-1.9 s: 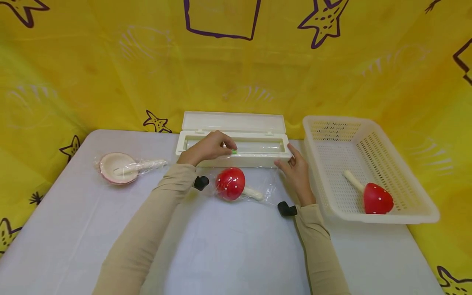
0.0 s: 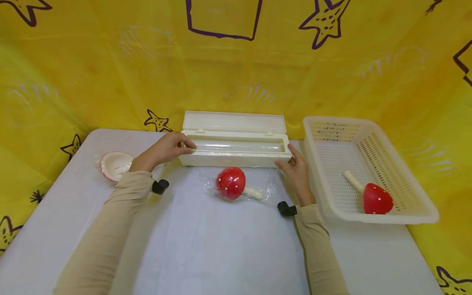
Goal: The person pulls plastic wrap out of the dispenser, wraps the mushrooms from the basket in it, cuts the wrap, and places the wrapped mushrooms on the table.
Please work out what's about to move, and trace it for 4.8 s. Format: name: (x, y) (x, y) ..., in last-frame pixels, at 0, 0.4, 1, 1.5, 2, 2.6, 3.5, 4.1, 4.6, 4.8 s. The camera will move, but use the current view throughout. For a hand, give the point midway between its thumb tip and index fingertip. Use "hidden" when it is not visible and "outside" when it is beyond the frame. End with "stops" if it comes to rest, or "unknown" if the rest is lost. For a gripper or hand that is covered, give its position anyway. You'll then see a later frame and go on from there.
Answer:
green cutter slider: (192, 150) (184, 149) stops
clear plastic wrap sheet: (239, 182) (239, 182) (239, 182) (238, 179) (238, 180) (236, 186) (239, 193) (239, 191) stops
left hand: (190, 151) (182, 150) (188, 155) (189, 157) (196, 162) (207, 170) (223, 213) (222, 189) stops
right hand: (281, 154) (281, 153) (276, 159) (276, 163) (274, 169) (257, 203) (254, 200) (256, 203) (254, 203) (256, 199)

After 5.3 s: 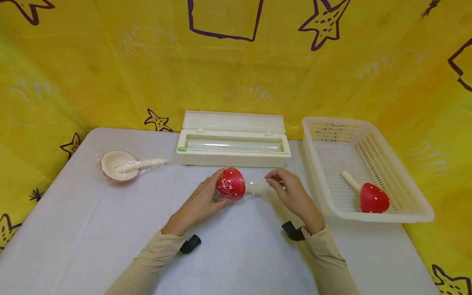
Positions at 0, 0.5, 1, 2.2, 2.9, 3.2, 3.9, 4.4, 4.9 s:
red mushroom with white stem: (235, 184) (233, 185) (234, 188) (237, 194) (233, 199) (231, 199) (226, 198) (219, 194) (207, 190)
clear plastic wrap sheet: (243, 187) (237, 189) (237, 191) (241, 195) (237, 198) (235, 199) (231, 198) (223, 194) (212, 191)
left hand: (225, 187) (224, 189) (224, 190) (236, 199) (230, 192) (224, 193) (224, 198) (213, 192) (201, 188)
right hand: (265, 182) (245, 203) (249, 203) (251, 201) (248, 205) (248, 206) (242, 208) (242, 204) (245, 200)

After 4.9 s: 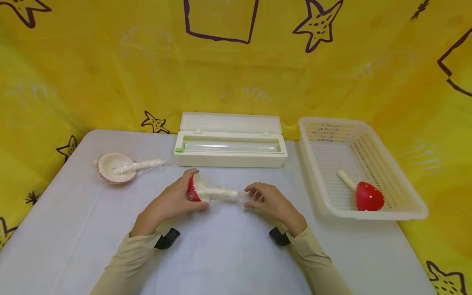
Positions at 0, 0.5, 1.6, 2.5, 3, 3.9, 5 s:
red mushroom with white stem: (205, 190) (172, 192) (112, 199) (93, 205) (84, 205) stops
clear plastic wrap sheet: (210, 191) (178, 191) (116, 199) (100, 203) (87, 205) stops
left hand: (199, 189) (164, 191) (100, 198) (84, 183) (141, 163) (190, 148) (194, 143)
right hand: (243, 200) (257, 176) (265, 151) (265, 151) (265, 151) (265, 150) (268, 146)

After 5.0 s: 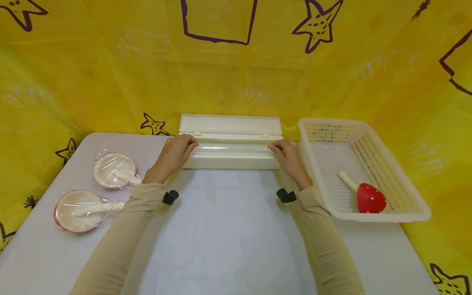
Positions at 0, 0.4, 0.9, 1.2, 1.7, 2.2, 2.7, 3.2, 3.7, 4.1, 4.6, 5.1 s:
clear plastic wrap sheet: (232, 149) (232, 149) (233, 149) (233, 148) (234, 144) (234, 140) (235, 136) (235, 134) (234, 132) (234, 131) (236, 132) (236, 139)
left hand: (193, 145) (192, 148) (193, 146) (192, 145) (191, 139) (189, 132) (186, 125) (184, 121) (182, 117) (179, 114) (176, 116) (173, 132)
right hand: (268, 148) (267, 151) (269, 149) (269, 148) (272, 142) (276, 135) (281, 130) (286, 125) (290, 120) (295, 116) (300, 118) (304, 132)

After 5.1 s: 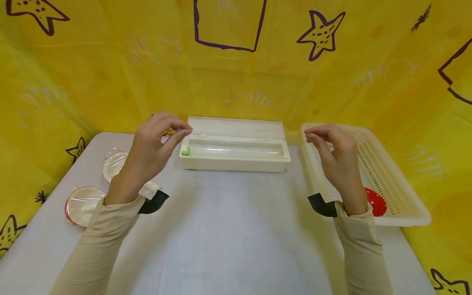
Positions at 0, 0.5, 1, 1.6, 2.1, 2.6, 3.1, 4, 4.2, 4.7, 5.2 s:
clear plastic wrap sheet: (243, 139) (243, 157) (241, 177) (238, 193) (235, 194) stops
left hand: (184, 132) (181, 166) (181, 206) (185, 233) (188, 238) (189, 237) (191, 233) (187, 238) stops
right hand: (307, 134) (306, 164) (302, 196) (290, 226) (281, 232) (277, 235) (277, 236) (287, 227) (296, 221) (325, 202) (344, 193)

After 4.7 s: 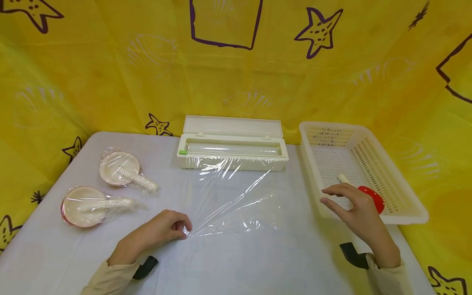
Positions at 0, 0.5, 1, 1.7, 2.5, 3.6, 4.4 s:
red mushroom with white stem: (368, 196) (368, 196) (361, 196) (361, 196) (363, 184) (340, 180) (289, 190)
right hand: (323, 201) (342, 192) (353, 191) (358, 197) (360, 187) (337, 186) (285, 195)

